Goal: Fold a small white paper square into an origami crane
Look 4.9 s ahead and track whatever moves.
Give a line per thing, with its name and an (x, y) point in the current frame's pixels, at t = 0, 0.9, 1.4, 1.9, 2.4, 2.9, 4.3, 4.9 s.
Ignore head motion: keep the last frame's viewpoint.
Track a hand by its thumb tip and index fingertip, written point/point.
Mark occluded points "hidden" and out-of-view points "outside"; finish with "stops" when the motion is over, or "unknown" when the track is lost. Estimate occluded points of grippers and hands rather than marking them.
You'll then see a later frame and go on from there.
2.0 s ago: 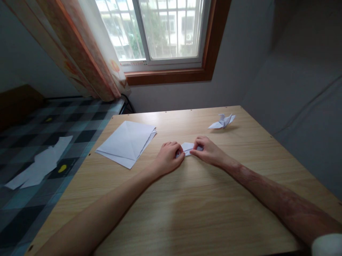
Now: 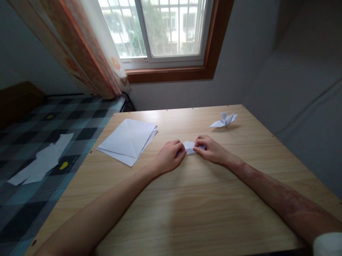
left hand: (186, 152)/(184, 155) (185, 152)/(183, 155) (185, 153)/(190, 153) (183, 156)/(189, 155) (181, 156)/(188, 156) (178, 156)/(182, 159) (183, 156)/(186, 154) (191, 173)/(187, 152)
right hand: (194, 148)/(197, 152) (194, 149)/(197, 151) (194, 150)/(196, 150) (193, 150)/(197, 151) (193, 150)/(195, 150) (194, 149)/(195, 150) (199, 149)/(193, 149) (197, 156)/(193, 153)

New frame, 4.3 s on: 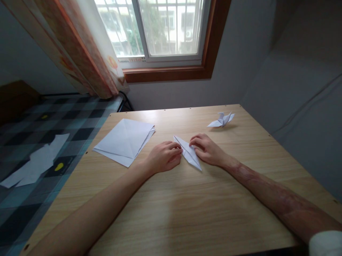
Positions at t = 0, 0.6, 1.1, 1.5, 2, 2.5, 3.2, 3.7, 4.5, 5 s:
left hand: (180, 156)/(184, 154) (188, 173)/(185, 152) (180, 164)/(186, 154) (179, 157)/(181, 155) (180, 156)/(181, 154) (184, 151)/(181, 154) stops
right hand: (196, 149)/(191, 149) (194, 156)/(190, 153) (192, 158)/(189, 152) (189, 157)/(186, 150) (190, 154)/(186, 154) (189, 151)/(189, 153) stops

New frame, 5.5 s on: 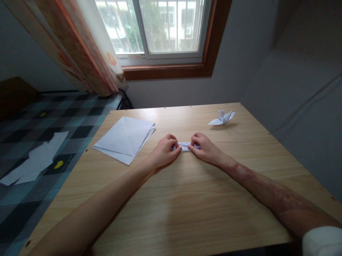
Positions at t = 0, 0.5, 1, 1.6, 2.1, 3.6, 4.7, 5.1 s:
left hand: (181, 148)/(177, 152) (179, 148)/(180, 148) (177, 149)/(179, 149) (182, 160)/(188, 155) (179, 157)/(184, 156) (179, 159)/(185, 153) (180, 146)/(177, 147) (183, 147)/(180, 148)
right hand: (189, 147)/(193, 148) (190, 147)/(192, 146) (191, 147)/(193, 146) (191, 147)/(193, 147) (193, 147)/(187, 144) (202, 149)/(189, 142) (191, 147)/(190, 145) (188, 149)/(186, 149)

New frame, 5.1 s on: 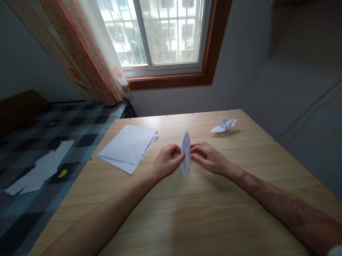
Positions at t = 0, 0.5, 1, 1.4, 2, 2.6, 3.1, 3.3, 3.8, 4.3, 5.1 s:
partly folded white origami paper: (186, 153) (183, 149) (183, 151) (184, 151) (184, 154) (184, 155) (185, 152) (186, 152) (185, 152) (183, 157) (183, 165)
left hand: (186, 155)/(183, 156) (188, 155)/(190, 154) (183, 149)/(184, 157) (185, 151)/(183, 157) (185, 151)/(182, 158) (182, 150)/(185, 156) (188, 155)/(190, 153) (187, 156)/(185, 157) (186, 154)/(183, 153) (185, 152)/(181, 147) (186, 152)/(187, 158)
right hand: (192, 157)/(189, 156) (186, 149)/(188, 144) (183, 153)/(186, 148) (184, 153)/(188, 149) (184, 153)/(187, 153) (184, 154)/(185, 155) (185, 153)/(184, 152) (186, 153)/(187, 153) (184, 154)/(183, 152) (184, 154)/(186, 150) (183, 156)/(184, 157)

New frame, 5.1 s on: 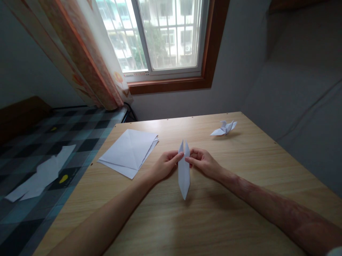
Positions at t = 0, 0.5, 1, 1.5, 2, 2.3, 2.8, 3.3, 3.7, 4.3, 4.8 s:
partly folded white origami paper: (184, 169) (185, 175) (192, 174) (194, 170) (187, 166) (187, 167) (186, 166) (187, 166) (187, 169) (185, 166) (189, 149)
left hand: (187, 156)/(188, 162) (187, 157)/(185, 163) (189, 159)/(185, 161) (193, 164)/(190, 160) (196, 166)/(191, 160) (197, 168)/(190, 169) (195, 164)/(191, 171) (193, 161)/(192, 173) (193, 163)/(192, 176) (192, 161)/(189, 171) (185, 152)/(183, 158)
right hand: (184, 160)/(185, 160) (184, 161)/(185, 159) (186, 156)/(185, 157) (187, 153)/(188, 155) (189, 149)/(192, 152) (193, 146)/(194, 150) (197, 143)/(192, 145) unknown

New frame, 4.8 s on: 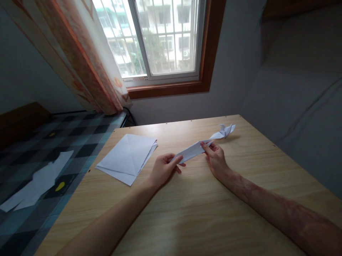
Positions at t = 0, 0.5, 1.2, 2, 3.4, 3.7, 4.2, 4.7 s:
partly folded white origami paper: (189, 153) (178, 151) (186, 159) (185, 162) (186, 159) (186, 165) stops
left hand: (185, 156)/(183, 162) (170, 147)/(169, 152) (183, 157)/(182, 162) (181, 154)/(181, 160) (183, 157)/(178, 155) (185, 158)/(182, 158) (188, 161)/(184, 159) (187, 160)/(184, 159)
right hand: (201, 143)/(202, 145) (190, 154)/(195, 154) (187, 159)/(189, 160) (186, 157)/(187, 161) (189, 154)/(186, 156) (186, 159)/(184, 158) (186, 160)/(185, 153) (188, 159)/(190, 157)

